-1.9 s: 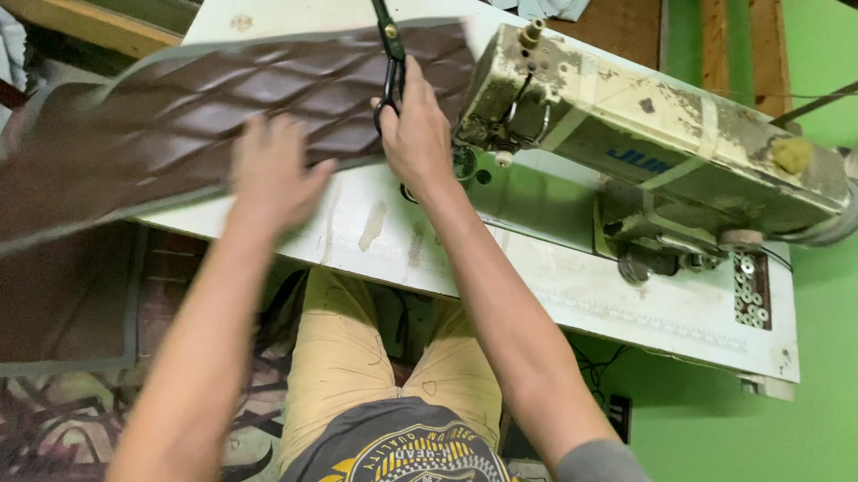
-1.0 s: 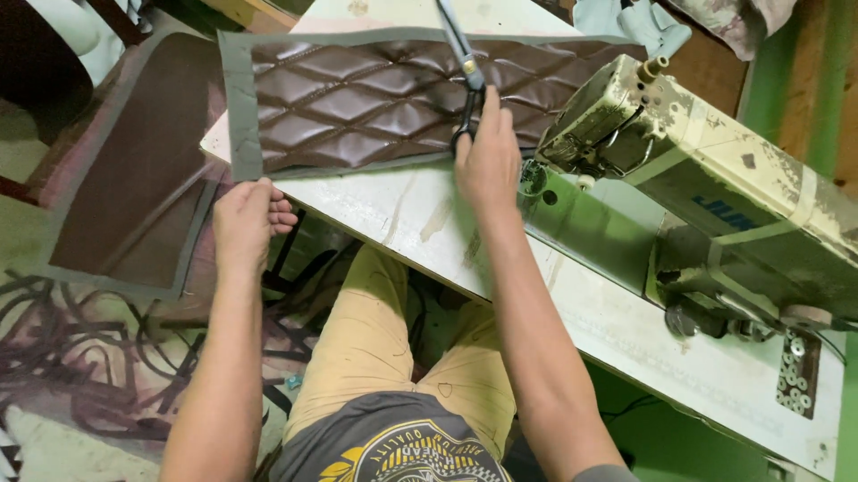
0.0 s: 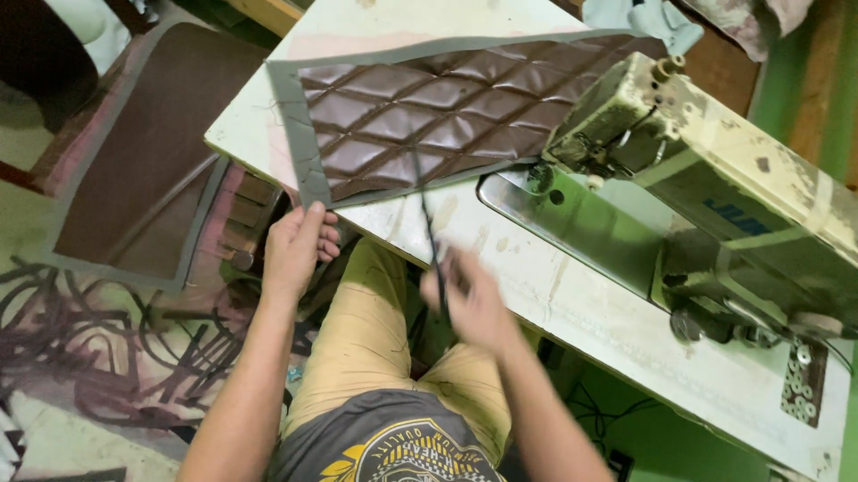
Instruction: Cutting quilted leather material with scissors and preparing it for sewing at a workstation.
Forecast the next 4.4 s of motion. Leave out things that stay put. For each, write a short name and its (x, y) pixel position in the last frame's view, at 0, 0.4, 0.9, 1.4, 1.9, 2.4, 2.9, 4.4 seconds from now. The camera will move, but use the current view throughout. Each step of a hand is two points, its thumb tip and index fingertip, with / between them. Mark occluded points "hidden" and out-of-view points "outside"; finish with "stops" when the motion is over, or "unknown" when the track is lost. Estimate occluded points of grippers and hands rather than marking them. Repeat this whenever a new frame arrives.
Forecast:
black tailor scissors: (432, 234) (369, 305) (361, 290) (362, 287) (359, 274) (361, 269) (352, 243) (323, 215)
quilted brown leather panel: (463, 110) (452, 117) (452, 127) (453, 128) (450, 132) (459, 134) (464, 133) (467, 135)
short gray foam strip: (298, 137) (299, 157) (298, 173) (298, 176) (297, 191) (306, 205) (312, 213) (323, 255)
left hand: (317, 204)/(334, 220) (315, 219)/(321, 246) (323, 239)/(324, 260) (310, 216)/(334, 240) (317, 241)/(331, 258) (316, 217)/(332, 228) (319, 229)/(337, 239) (307, 222)/(319, 246)
right hand: (420, 282)/(427, 271) (373, 355)/(369, 325) (366, 334)/(363, 314) (366, 337)/(364, 318) (362, 318)/(366, 303) (365, 309)/(368, 293) (362, 282)/(368, 274) (329, 243)/(336, 242)

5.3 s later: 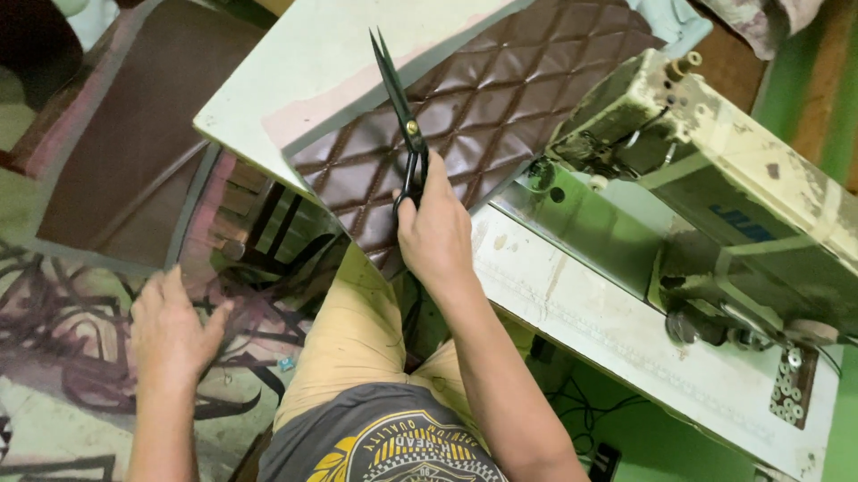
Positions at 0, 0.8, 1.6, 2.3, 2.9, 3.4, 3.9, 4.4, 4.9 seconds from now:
black tailor scissors: (412, 129) (443, 175) (430, 369) (422, 357) (423, 341) (421, 338) (424, 336) (417, 324) (413, 320)
quilted brown leather panel: (469, 120) (447, 108) (460, 149) (459, 155) (456, 158) (455, 163) (450, 161) (444, 160) (439, 163)
long gray foam strip: hidden hidden (387, 159) (386, 170) (386, 171) (387, 178) (386, 174) (376, 176) (370, 179)
left hand: (233, 305)/(175, 268) (395, 256)/(399, 267) (404, 295)/(404, 309) (408, 302)/(405, 315) (406, 312)/(406, 323) (390, 266)/(394, 285) (398, 269)/(396, 286) (398, 285)/(396, 303) (390, 288)/(388, 305)
right hand: (408, 194)/(422, 151) (488, 219)/(474, 170) (435, 431)/(431, 400) (422, 408)/(419, 378) (422, 404)/(422, 374) (421, 401)/(418, 374) (425, 389)/(423, 367) (426, 379)/(422, 365) (421, 381)/(421, 363)

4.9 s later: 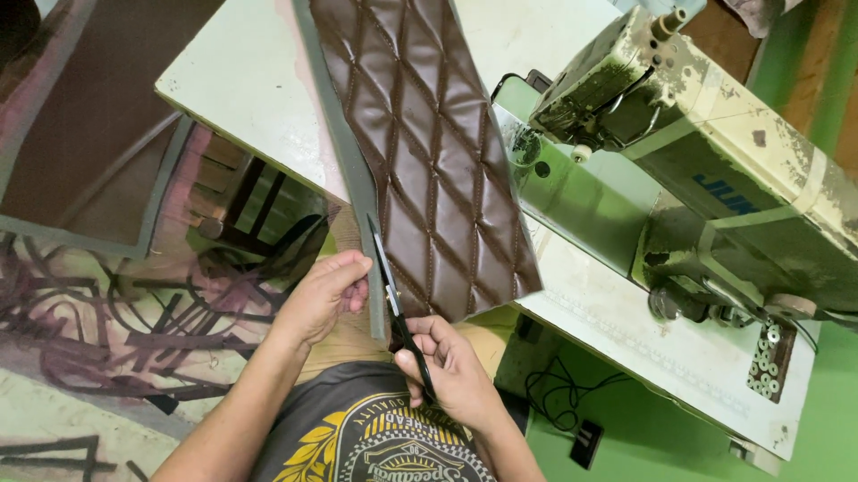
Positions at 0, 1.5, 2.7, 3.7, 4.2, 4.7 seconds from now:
black tailor scissors: (391, 293) (385, 252) (395, 266) (394, 234) (393, 225) (389, 202)
quilted brown leather panel: (418, 131) (400, 115) (452, 141) (449, 139) (446, 134) (446, 132)
long gray foam strip: (346, 147) (323, 129) (375, 151) stops
left hand: (369, 262)/(366, 279) (355, 215)/(361, 225) (350, 184)/(384, 168) (371, 241)/(385, 232) (366, 241)/(386, 236) (364, 248)/(385, 242)
right hand: (399, 355)/(399, 337) (391, 288)/(395, 276) (396, 310)/(392, 304) (395, 293)/(393, 289) (390, 268)/(391, 267) (385, 235)/(388, 240)

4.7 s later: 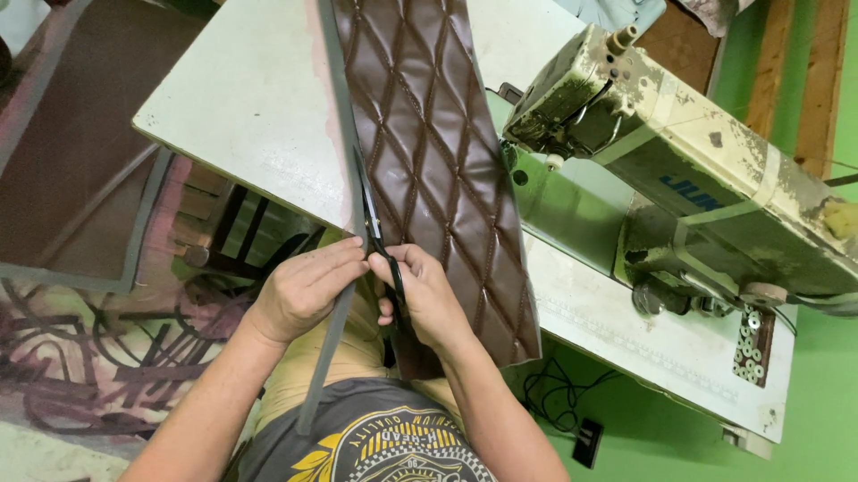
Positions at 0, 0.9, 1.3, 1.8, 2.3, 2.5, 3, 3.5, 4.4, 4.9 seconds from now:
black tailor scissors: (373, 222) (367, 194) (362, 177) (357, 156) (352, 134) (353, 140) (348, 130) (352, 130) (348, 95) (344, 59)
quilted brown leather panel: (422, 154) (435, 140) stops
long gray foam strip: (353, 174) (353, 188) (354, 200) (351, 205) (356, 222) (356, 225) (355, 223) (357, 189) stops
left hand: (350, 271)/(372, 263) (343, 284)/(365, 277) (347, 296)/(368, 290) (338, 307)/(362, 296) (353, 327)/(367, 319) (347, 322)/(362, 314) (345, 326)/(371, 314) (404, 294)/(385, 234) (415, 280)/(390, 222) (413, 280)/(390, 223)
right hand: (371, 256)/(375, 259) (358, 222)/(368, 229) (353, 204)/(362, 215) (351, 176)/(363, 194) (345, 147)/(363, 172) (348, 164)/(366, 178) (339, 151)/(352, 162) (343, 148)/(352, 166) (332, 105)/(349, 134) (328, 67)/(344, 104)

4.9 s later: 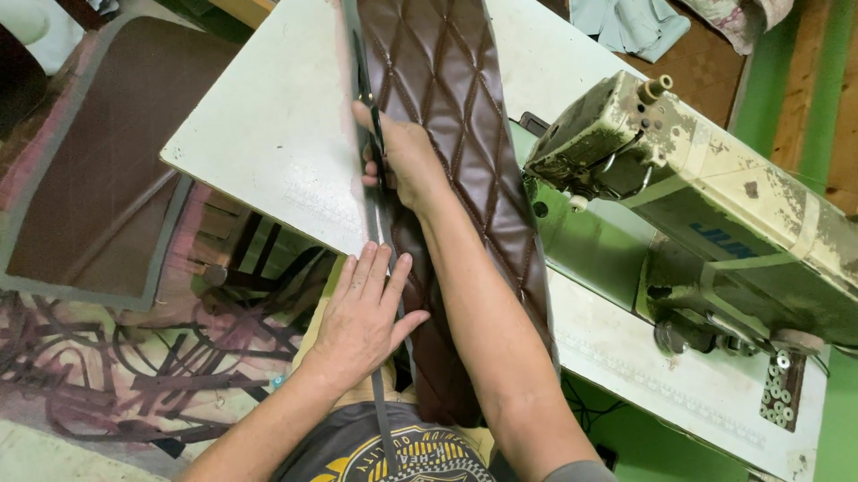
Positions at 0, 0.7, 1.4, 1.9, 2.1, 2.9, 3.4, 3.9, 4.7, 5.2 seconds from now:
black tailor scissors: (367, 96) (362, 63) (359, 25) (357, 8) (354, 0) (444, 117) (411, 130) (394, 94) (563, 274) (564, 278)
quilted brown leather panel: (463, 174) (463, 174) (463, 174) (463, 174) (463, 174) (447, 166) (434, 185) (390, 193) (399, 221) (404, 179)
long gray foam strip: (371, 221) (371, 221) (371, 221) (371, 221) (371, 221) (379, 192) (147, 379) hidden hidden hidden
left hand: (430, 315)/(408, 258) (426, 314)/(406, 257) (428, 311)/(405, 253) (426, 310)/(404, 254) (425, 311)/(403, 254) (356, 277)/(373, 256) (224, 374)/(201, 348) (370, 317)/(368, 298) (319, 305)/(310, 274) (266, 274)/(240, 232)
right hand: (351, 106)/(366, 139) (347, 67)/(358, 98) (345, 24)/(352, 58) (341, 12)/(351, 35) outside/(359, 24) (425, 176)/(454, 148) (408, 194)/(431, 154) (381, 151)/(404, 125) (553, 328)/(571, 302) (360, 382)/(354, 315)

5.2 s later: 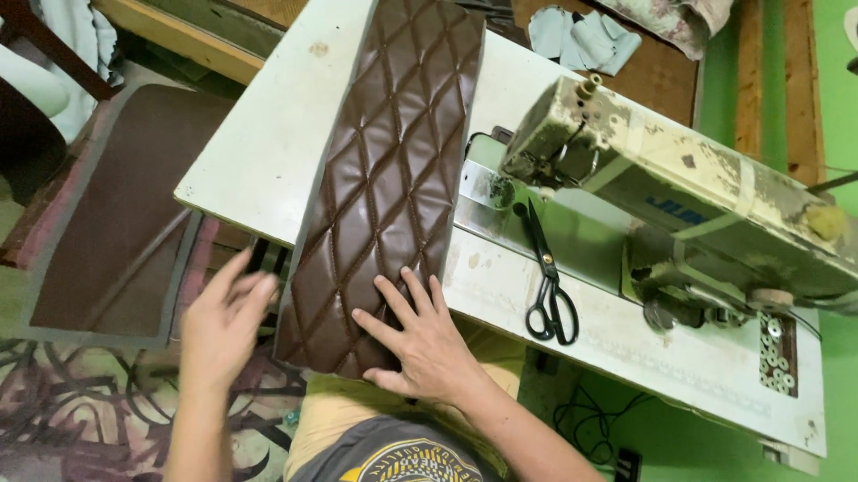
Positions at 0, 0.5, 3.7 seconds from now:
smooth brown leather panel with foam backing: (118, 214) (118, 214) (214, 246)
left hand: (273, 280)/(247, 248) (164, 324)/(115, 323) unknown
right hand: (366, 376)/(355, 313) (372, 132)/(390, 82) (429, 113)/(399, 111)

